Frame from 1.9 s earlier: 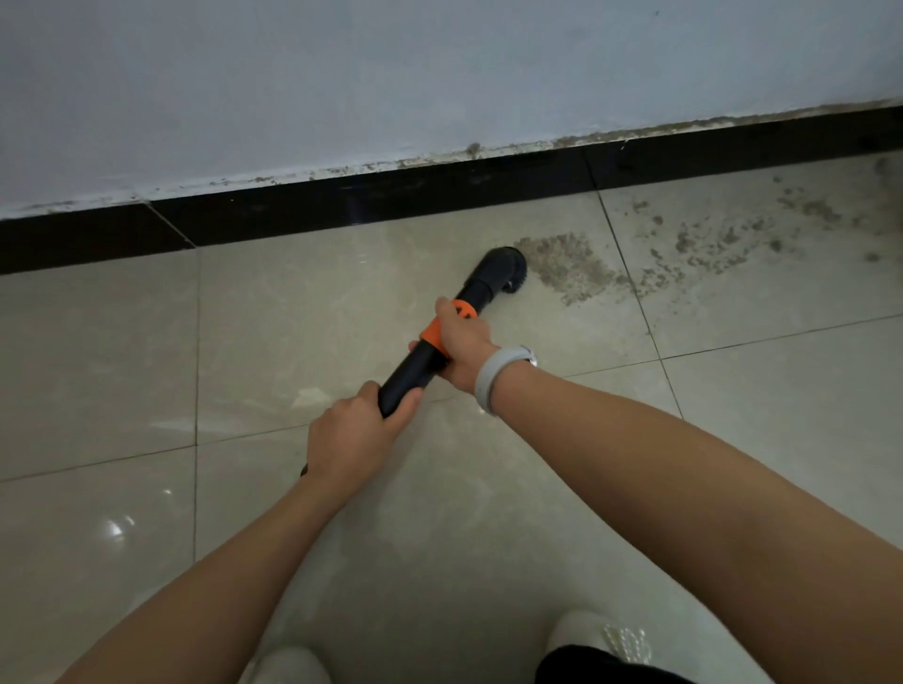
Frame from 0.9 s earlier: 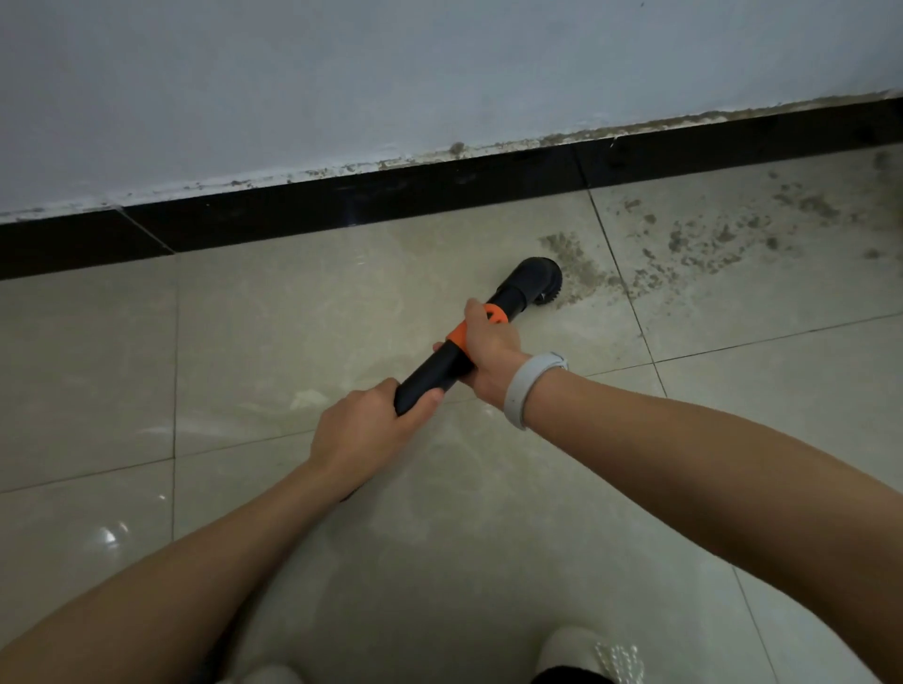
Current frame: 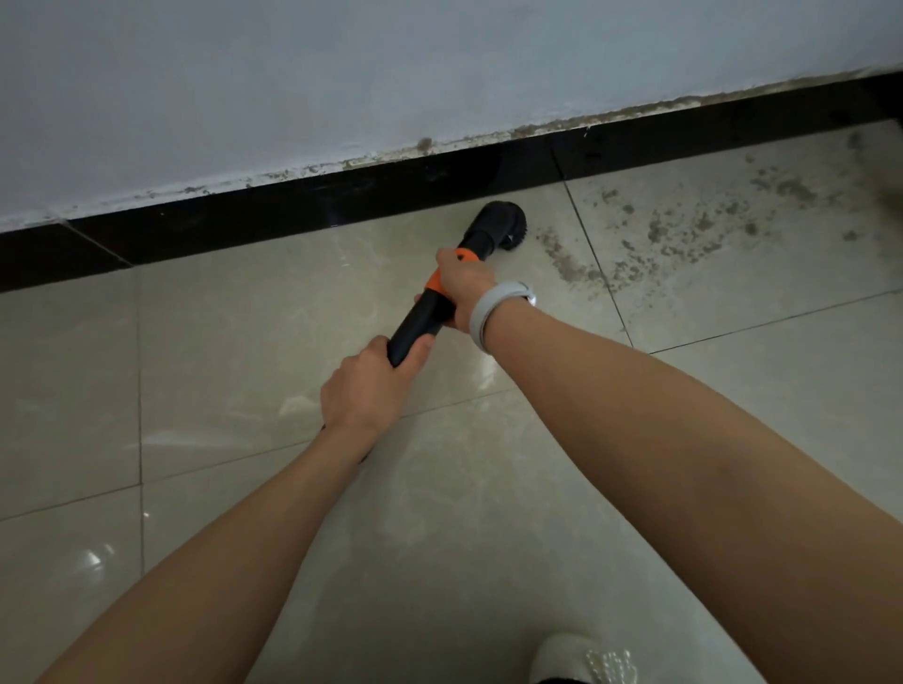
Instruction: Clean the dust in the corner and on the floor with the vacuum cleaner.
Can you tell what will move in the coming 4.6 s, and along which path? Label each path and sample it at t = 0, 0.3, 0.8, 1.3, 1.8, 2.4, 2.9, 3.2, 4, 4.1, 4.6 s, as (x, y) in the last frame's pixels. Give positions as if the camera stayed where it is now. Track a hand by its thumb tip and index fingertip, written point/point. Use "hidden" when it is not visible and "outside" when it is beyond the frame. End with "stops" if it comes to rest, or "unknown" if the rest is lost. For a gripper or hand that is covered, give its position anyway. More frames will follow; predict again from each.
black and orange vacuum wand with hose and brush nozzle: (439, 283) (485, 271) (477, 304) (520, 396) (491, 328) (533, 315) (515, 419) (422, 445) (488, 440) (447, 398) (484, 281)
left hand: (425, 334)/(393, 366) (471, 319)/(436, 352) (454, 356)/(411, 384) (476, 445)/(430, 445) (467, 381)/(423, 400) (505, 366)/(460, 381) (482, 462)/(437, 467) (393, 483)/(350, 497) (448, 473)/(400, 475) (416, 427)/(374, 444) (482, 310)/(451, 341)
right hand: (435, 253)/(439, 271) (479, 244)/(484, 262) (475, 273)/(478, 293) (521, 367)/(519, 382) (483, 298)/(488, 315) (529, 290)/(534, 307) (521, 382)/(514, 403) (431, 408)/(428, 424) (501, 409)/(491, 430) (458, 365)/(452, 385) (479, 242)/(481, 274)

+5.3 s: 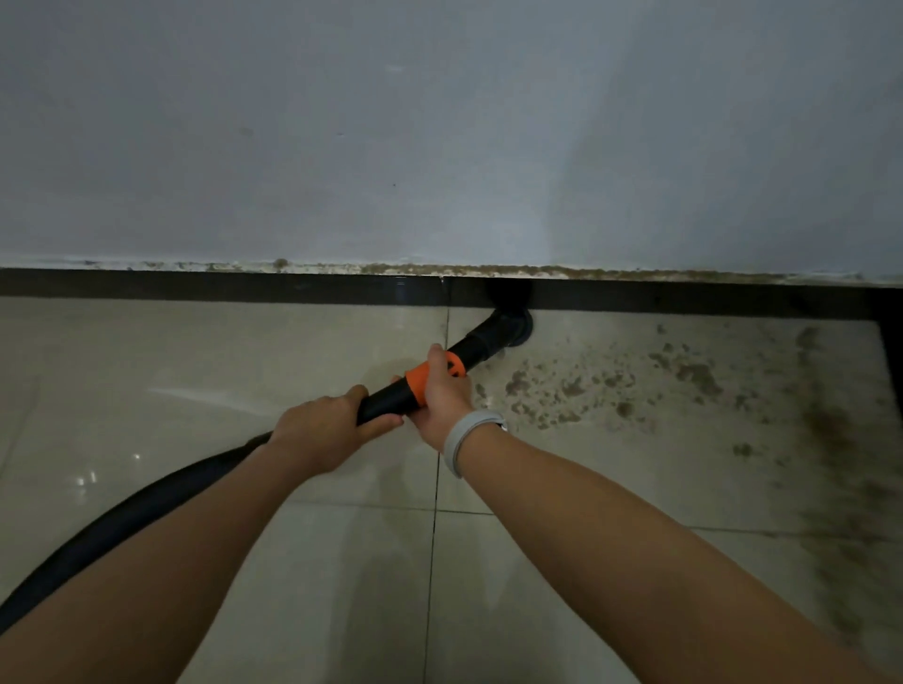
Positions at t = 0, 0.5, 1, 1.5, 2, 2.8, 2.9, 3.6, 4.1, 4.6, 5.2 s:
black and orange vacuum wand with hose and brush nozzle: (420, 381) (477, 385) (357, 402) (329, 489) (347, 443) (359, 531) (337, 517) (369, 474) (426, 452) (322, 528) (481, 526)
left hand: (399, 413)/(362, 411) (449, 427)/(413, 424) (335, 445)/(302, 469) (301, 536)/(264, 558) (326, 487)/(291, 506) (323, 576)/(287, 578) (305, 565)/(274, 573) (343, 530)/(308, 541) (392, 502)/(357, 505) (291, 563)/(251, 592) (445, 566)/(410, 548)
right hand: (424, 348)/(424, 364) (475, 353)/(475, 366) (349, 370)/(358, 384) (333, 451)/(340, 462) (351, 408)/(349, 425) (374, 488)/(367, 506) (349, 477)/(346, 493) (380, 437)/(382, 450) (433, 413)/(432, 430) (328, 484)/(330, 501) (494, 485)/(486, 500)

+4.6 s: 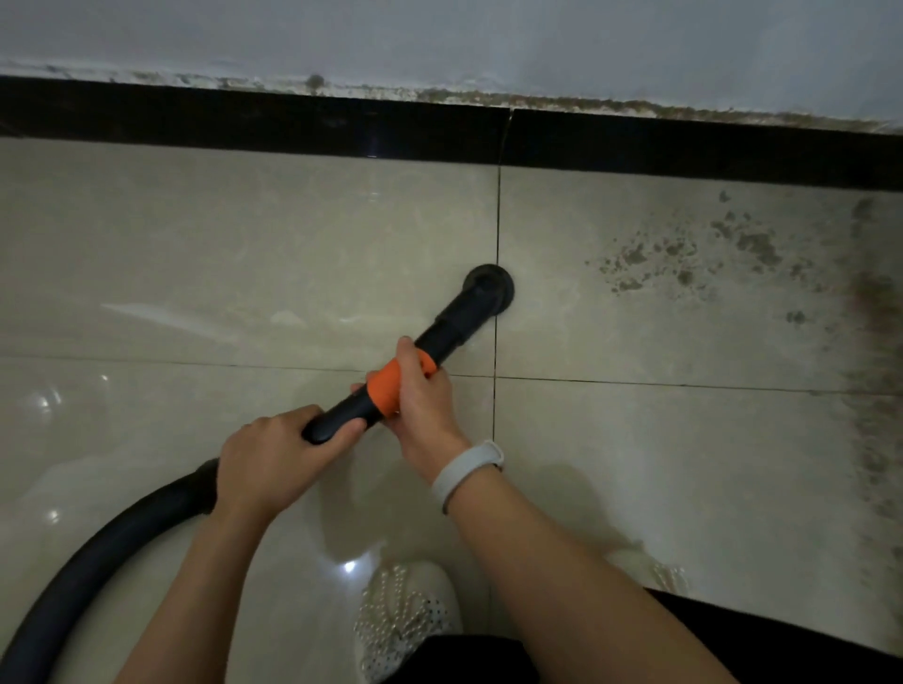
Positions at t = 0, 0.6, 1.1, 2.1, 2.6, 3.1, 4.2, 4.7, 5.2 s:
black and orange vacuum wand with hose and brush nozzle: (387, 386) (565, 375) (551, 353) (578, 325) (573, 272) (568, 255) (604, 274) (640, 243) (688, 239)
left hand: (357, 419)/(316, 449) (536, 409)/(484, 404) (531, 384)/(476, 394) (564, 362)/(501, 366) (563, 306)/(499, 326) (559, 288)/(500, 313) (558, 334)/(516, 340) (598, 301)/(555, 303) (654, 291)/(616, 292)
right hand: (390, 340)/(390, 361) (573, 338)/(564, 354) (563, 318)/(555, 335) (586, 289)/(582, 306) (572, 239)/(566, 258) (566, 222)/(563, 242) (616, 238)/(608, 254) (654, 204)/(641, 233) (710, 199)/(691, 228)

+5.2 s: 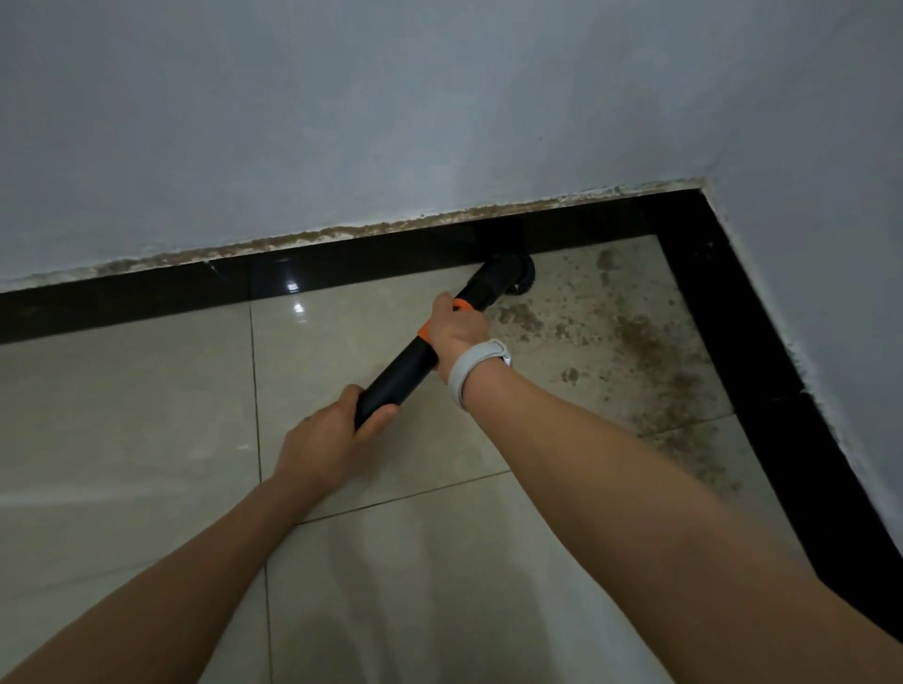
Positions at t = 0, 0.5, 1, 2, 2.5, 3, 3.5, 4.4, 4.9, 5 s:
black and orange vacuum wand with hose and brush nozzle: (427, 336) (518, 303) (571, 289) (610, 337) (441, 342) (351, 415) (413, 381) (511, 347) (575, 328) (588, 337)
left hand: (391, 401)/(365, 408) (483, 355)/(454, 358) (529, 338)/(499, 339) (561, 387)/(530, 383) (421, 397)/(385, 404) (328, 462)/(299, 498) (394, 425)/(365, 459) (498, 386)/(462, 414) (559, 360)/(523, 387) (573, 365)/(537, 392)
right hand: (440, 293)/(446, 317) (527, 272)/(520, 292) (583, 257)/(578, 276) (621, 305)/(614, 323) (453, 299)/(456, 324) (357, 370)/(379, 391) (425, 336)/(435, 363) (520, 309)/(516, 331) (584, 298)/(585, 319) (600, 305)/(602, 325)

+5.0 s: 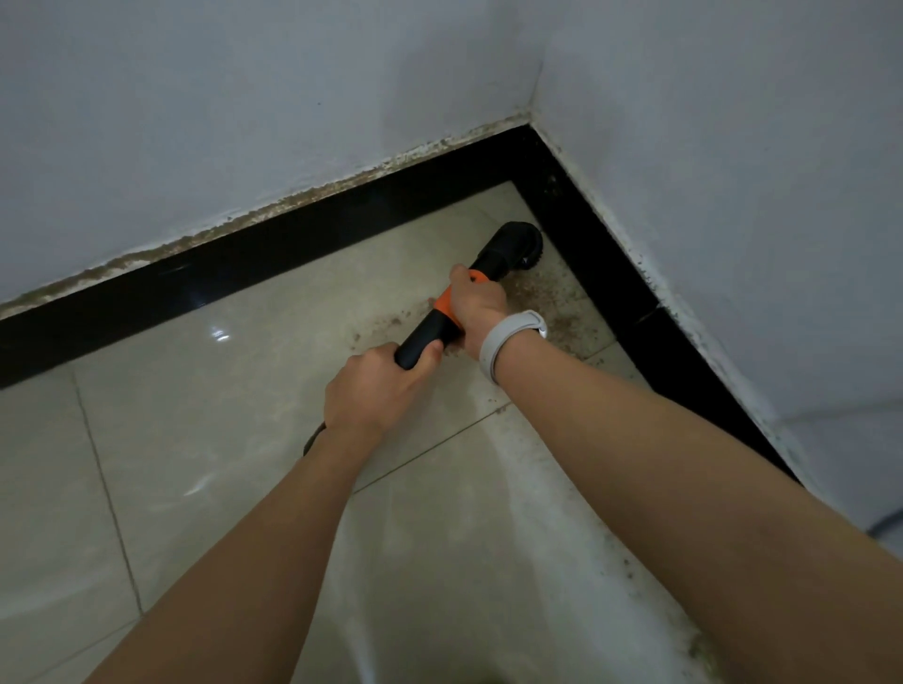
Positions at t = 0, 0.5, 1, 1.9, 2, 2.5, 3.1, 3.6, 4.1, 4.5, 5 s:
black and orange vacuum wand with hose and brush nozzle: (446, 306) (487, 336) (455, 347) (222, 481) (236, 474) (260, 442) (315, 489) (305, 441) (331, 432) (336, 397) (386, 456)
left hand: (433, 340)/(406, 377) (467, 371)/(431, 404) (434, 394)/(393, 428) (196, 541)/(167, 593) (213, 533)/(182, 584) (242, 499)/(218, 548) (286, 549)/(249, 589) (284, 496)/(252, 537) (312, 487)/(287, 522) (318, 445)/(294, 483) (357, 512)/(324, 538)
right hand: (454, 269)/(458, 290) (497, 301)/(490, 324) (466, 307)/(468, 332) (221, 425)/(259, 441) (237, 419)/(273, 436) (253, 390)/(290, 406) (320, 435)/(342, 453) (308, 391)/(328, 410) (330, 381)/(352, 399) (336, 350)/(360, 370) (394, 407)/(405, 427)

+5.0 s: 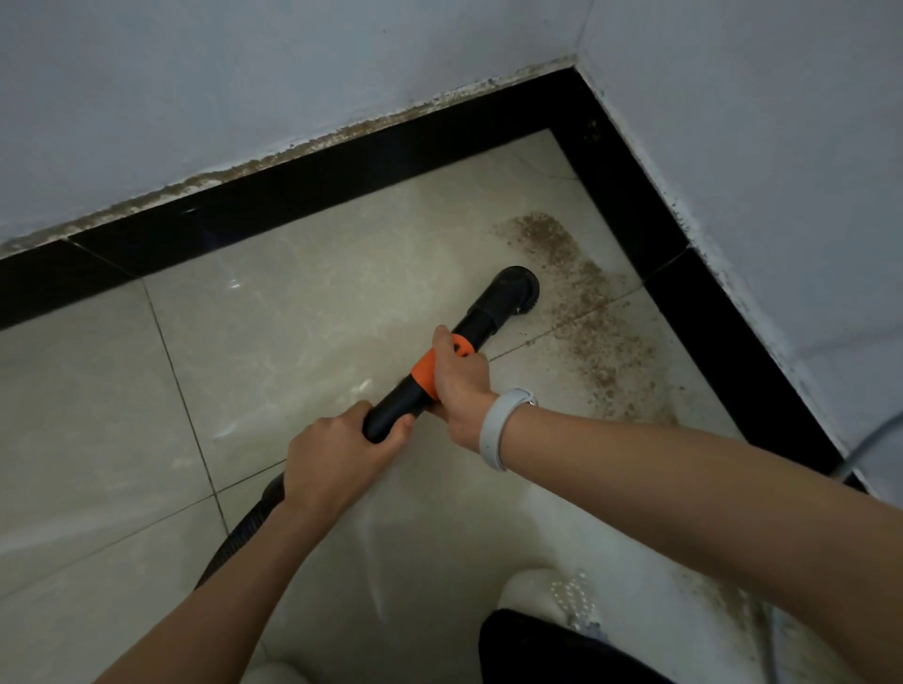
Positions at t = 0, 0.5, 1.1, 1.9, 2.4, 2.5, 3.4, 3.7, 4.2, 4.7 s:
black and orange vacuum wand with hose and brush nozzle: (427, 371) (399, 296) (399, 320) (454, 259) (473, 276) (476, 283) (545, 317) (536, 332) (466, 333) (445, 307)
left hand: (403, 413)/(374, 433) (384, 336)/(358, 365) (379, 359)/(354, 389) (442, 292)/(416, 326) (456, 307)/(422, 336) (457, 313)/(422, 341) (522, 348)/(481, 368) (508, 364)/(462, 376) (437, 370)/(398, 390) (422, 336)/(389, 371)
right hand: (435, 329)/(442, 352) (402, 253)/(413, 280) (411, 272)/(422, 300) (462, 219)/(472, 248) (484, 236)/(485, 266) (487, 245)/(489, 274) (561, 284)/(559, 305) (544, 301)/(538, 320) (474, 295)/(474, 319) (454, 272)/(458, 297)

